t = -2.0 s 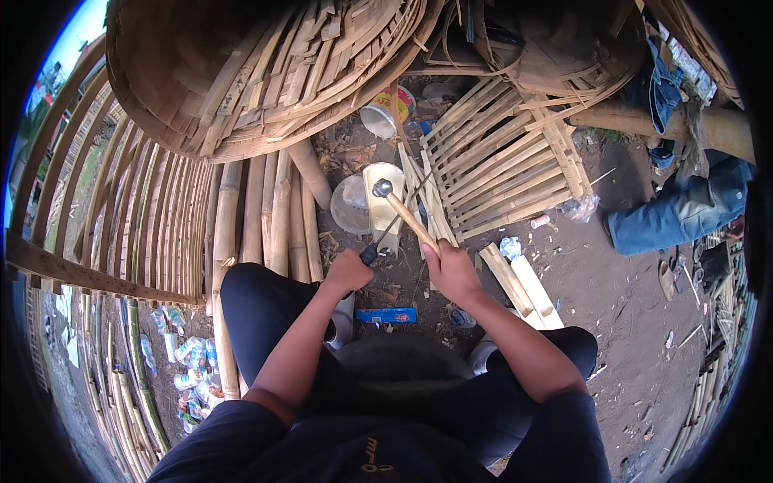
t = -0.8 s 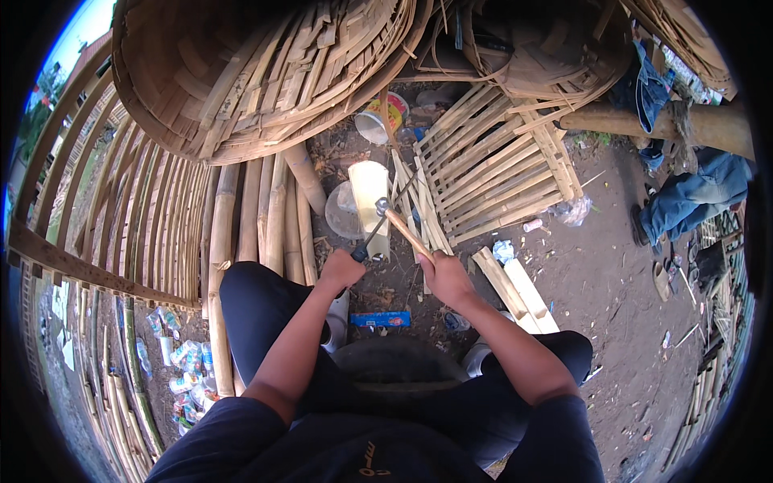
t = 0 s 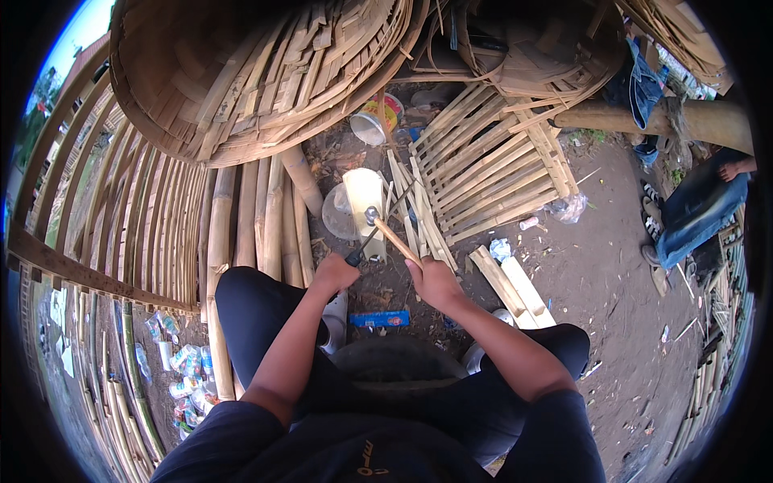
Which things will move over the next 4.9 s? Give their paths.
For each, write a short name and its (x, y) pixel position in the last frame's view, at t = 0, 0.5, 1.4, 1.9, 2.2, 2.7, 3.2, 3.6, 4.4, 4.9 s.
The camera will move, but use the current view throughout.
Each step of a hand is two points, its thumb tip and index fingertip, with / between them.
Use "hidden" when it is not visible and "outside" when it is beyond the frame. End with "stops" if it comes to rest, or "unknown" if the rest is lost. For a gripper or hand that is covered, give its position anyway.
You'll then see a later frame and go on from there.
wooden-handled hammer: (397, 242) (392, 250) (405, 234) (394, 227) (396, 249) (403, 251) (392, 253) (409, 228) (436, 276) (441, 268)
black-handled machete: (378, 227) (381, 233) (355, 223) (380, 235) (378, 232) (369, 231) (381, 238) (385, 241) (398, 259) (386, 245)
pale split bamboo section: (366, 208) (370, 211) (341, 210) (370, 213) (366, 209) (355, 212) (370, 214) (380, 218) (401, 229) (377, 220)
left hand: (348, 272)/(344, 283) (347, 277)/(343, 287) (340, 271)/(339, 281) (351, 278)/(347, 288) (354, 278)/(350, 289) (351, 275)/(345, 288) (352, 281)/(348, 291) (353, 279)/(350, 278) (384, 298)/(373, 293) (377, 285)/(368, 286)
right hand: (409, 262)/(423, 270) (405, 269)/(420, 276) (422, 259)/(433, 266) (410, 255)/(421, 262) (412, 269)/(425, 273) (415, 273)/(427, 281) (405, 269)/(418, 280) (427, 248)/(440, 264) (455, 281)/(479, 286) (460, 278)/(473, 275)

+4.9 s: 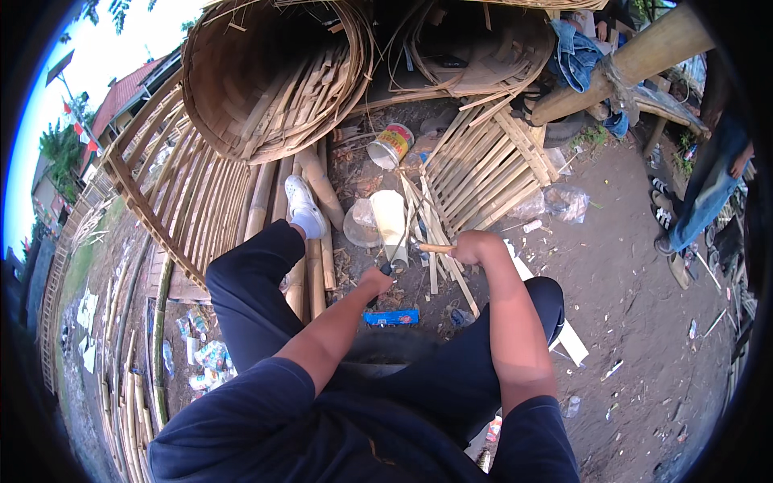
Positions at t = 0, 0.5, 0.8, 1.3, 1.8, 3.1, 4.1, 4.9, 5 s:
wooden-handled hammer: (435, 249) (431, 252) (403, 220) (403, 188) (405, 184) (400, 185) (429, 199) (393, 195) (395, 194)
pale split bamboo section: (390, 223) (391, 217) (391, 215) (400, 215) (404, 213) (398, 220) (417, 223) (394, 222) (394, 222)
left hand: (390, 280)/(383, 283) (389, 275)/(385, 282) (387, 273)/(382, 280) (382, 276)/(377, 280) (376, 270)/(374, 257) (410, 280)/(398, 277) (392, 275)/(381, 281) (313, 257)/(315, 263) (315, 257)/(316, 263)
right hand: (451, 256)/(466, 256) (445, 258)/(464, 260) (424, 235)/(446, 244) (419, 205)/(431, 188) (421, 207)/(428, 210) (416, 209)/(423, 210) (438, 223)/(449, 228) (418, 221)/(425, 219) (420, 219)/(426, 217)

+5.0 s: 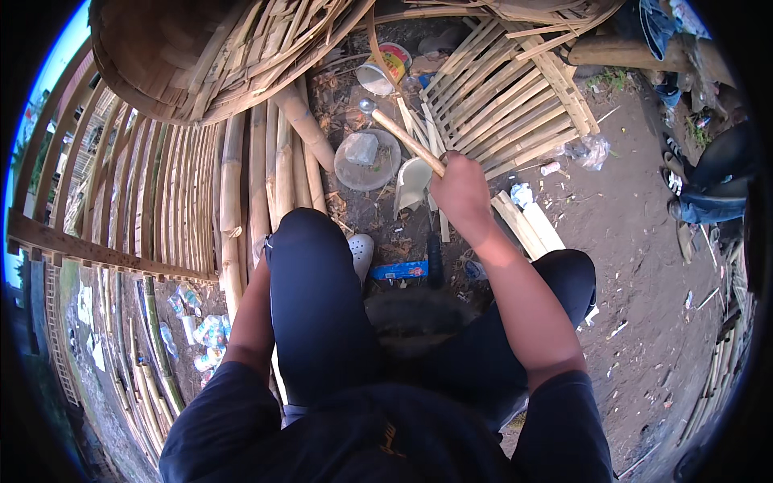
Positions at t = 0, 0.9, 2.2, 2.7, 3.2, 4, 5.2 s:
wooden-handled hammer: (406, 140) (415, 123) (420, 118) (432, 116) (438, 117) (431, 118) (422, 130)
black-handled machete: (432, 229) (432, 229) (432, 229) (432, 229) (432, 229) (432, 229) (420, 213)
clear plastic drink cup with straw: hidden hidden (267, 280) (271, 255) (276, 256) (272, 264) hidden
left hand: (304, 214)/(306, 220) (325, 283)/(330, 287) (268, 297)/(250, 280) (263, 257)/(263, 263) (268, 254)/(269, 266) (270, 265)/(258, 268) (427, 263)/(417, 269)
right hand: (441, 174)/(449, 170) (442, 161)/(448, 158) (447, 152)/(456, 152) (455, 148)/(463, 144) (461, 152)/(469, 150) (458, 154)/(465, 149) (453, 169)/(455, 163)

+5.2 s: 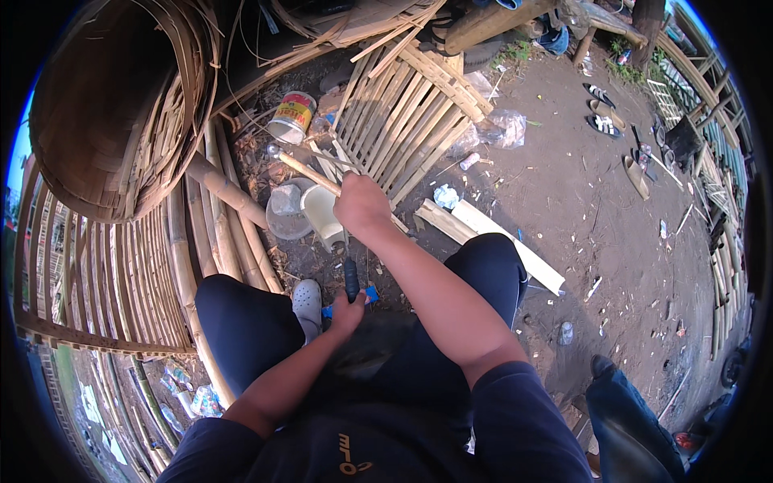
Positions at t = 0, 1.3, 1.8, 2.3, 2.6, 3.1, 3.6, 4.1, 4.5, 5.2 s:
wooden-handled hammer: (310, 174) (335, 194) (340, 215) (342, 221) (337, 218) (330, 225) (482, 189) (493, 159) (551, 159) (553, 137)
black-handled machete: (347, 245) (316, 229) (321, 230) (323, 231) (325, 227) (322, 230) (342, 218) (308, 224) (313, 217) (318, 210)
pale split bamboo section: (324, 215) (296, 205) (301, 205) (304, 202) (306, 203) (302, 201) (326, 206) (288, 207) (290, 199) (296, 193)
left hand: (364, 289)/(359, 297) (324, 260)/(326, 275) (327, 259)/(329, 276) (328, 259)/(330, 275) (330, 257)/(333, 278) (327, 255)/(330, 276) (337, 268)/(333, 287) (307, 260)/(310, 277) (310, 257)/(312, 274) (314, 251)/(315, 267)
right hand: (347, 199)/(350, 192) (355, 218)/(373, 213) (352, 230)/(375, 243) (358, 238)/(378, 246) (353, 236)/(375, 241) (346, 245)/(367, 247) (500, 210)/(524, 221) (502, 173)/(505, 172) (538, 171)/(541, 171) (538, 143)/(533, 145)

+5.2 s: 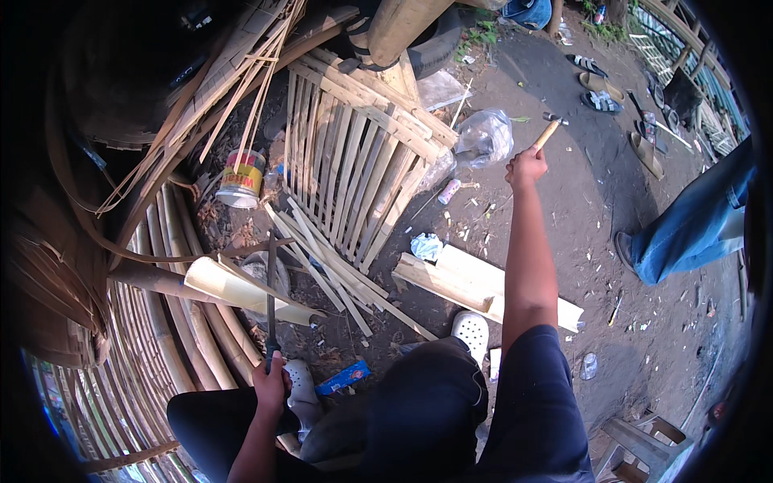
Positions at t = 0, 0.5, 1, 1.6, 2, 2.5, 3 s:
wooden-handled hammer: (545, 136) (483, 179) (511, 208) (526, 346) (553, 405) (552, 365) (305, 390)
pale split bamboo section: (243, 291) (242, 291) (245, 291) (246, 295) (244, 290) (250, 296) (257, 300)
left hand: (276, 354)/(283, 368) (278, 354)/(285, 366) (278, 351)/(284, 365) (282, 343)/(288, 361) (281, 340)/(292, 345) (287, 344)/(291, 361) (292, 350)/(298, 364)
right hand: (528, 149)/(522, 153) (492, 177)/(489, 180) (511, 218)/(508, 216) (532, 377)/(534, 359) (554, 415)/(556, 414) (553, 381)/(553, 378) (371, 442)/(428, 425)

